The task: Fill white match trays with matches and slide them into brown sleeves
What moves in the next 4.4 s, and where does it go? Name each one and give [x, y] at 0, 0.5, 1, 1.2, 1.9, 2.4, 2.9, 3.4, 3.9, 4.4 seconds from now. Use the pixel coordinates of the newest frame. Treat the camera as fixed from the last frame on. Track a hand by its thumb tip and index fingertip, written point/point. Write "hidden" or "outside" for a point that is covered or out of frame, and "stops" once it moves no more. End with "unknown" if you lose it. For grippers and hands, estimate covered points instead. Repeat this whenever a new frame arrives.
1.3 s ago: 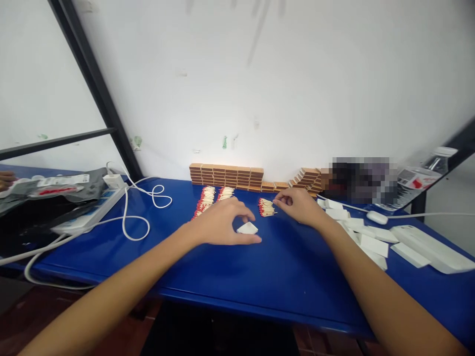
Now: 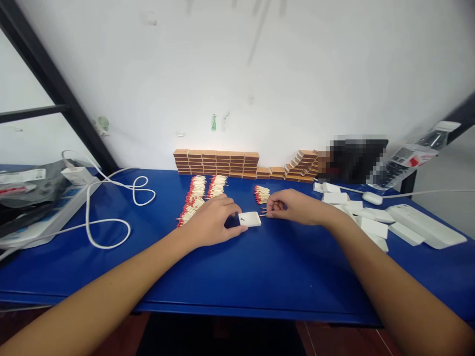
red-tipped match: [266, 215] [265, 209] [266, 211] [266, 207] [260, 207] [247, 217] [249, 215] hidden hidden hidden
red-tipped match: hidden hidden hidden hidden hidden hidden hidden [266, 203] [264, 205] [247, 214]
left hand: [246, 227]/[241, 218] [244, 226]/[240, 217] [244, 226]/[240, 216] [244, 225]/[240, 217] [243, 225]/[239, 214] [243, 224]/[240, 213] stops
right hand: [265, 216]/[270, 216] [265, 215]/[271, 212] [265, 211]/[270, 212] [263, 211]/[267, 211] [258, 209]/[263, 213] [248, 216]/[251, 221] [256, 216]/[255, 220] [270, 198]/[270, 199] [268, 203]/[271, 208] [252, 215]/[254, 219]

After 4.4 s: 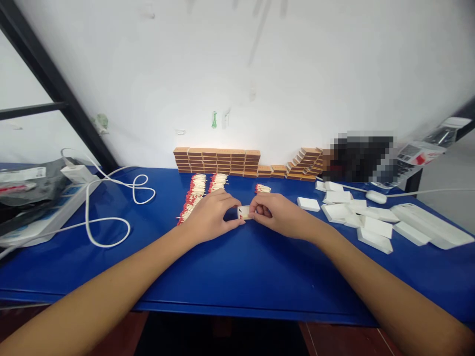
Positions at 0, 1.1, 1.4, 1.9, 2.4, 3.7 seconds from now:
red-tipped match: hidden hidden hidden [269, 208] [269, 209] [249, 210]
right hand: [253, 214]/[254, 217] [268, 200]/[272, 204] [262, 200]/[270, 205] [270, 201]/[273, 206] [272, 206]/[275, 209] [254, 211]/[261, 216]

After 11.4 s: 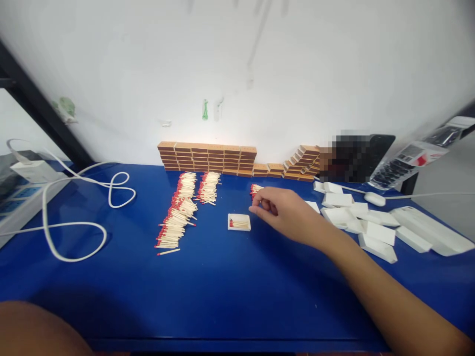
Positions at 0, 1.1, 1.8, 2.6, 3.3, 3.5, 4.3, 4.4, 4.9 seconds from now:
right hand: [255, 206]/[259, 210] [265, 204]/[267, 207] [261, 204]/[264, 208] [263, 203]/[269, 207] [261, 206]/[266, 211] [261, 203]/[267, 208] [269, 201]/[270, 202] [266, 203]/[267, 204] [263, 202]/[264, 204]

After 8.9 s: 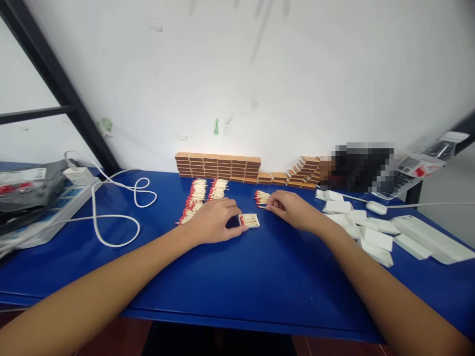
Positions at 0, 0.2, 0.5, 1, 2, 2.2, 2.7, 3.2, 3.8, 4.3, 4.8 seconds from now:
red-tipped match: [263, 207] [263, 205] [250, 215] hidden hidden hidden hidden hidden hidden hidden hidden
red-tipped match: hidden hidden hidden [264, 201] [250, 216] [249, 218] hidden hidden hidden hidden hidden
red-tipped match: hidden hidden hidden hidden hidden hidden [262, 203] [259, 205] [251, 215] hidden hidden
right hand: [268, 205]/[270, 210] [266, 204]/[269, 208] [254, 215]/[255, 220] [269, 201]/[268, 203] [255, 216]/[255, 220] [256, 214]/[256, 218] [269, 203]/[268, 206] [268, 205]/[269, 210] [261, 205]/[261, 209] [267, 203]/[265, 204] [268, 204]/[267, 207]

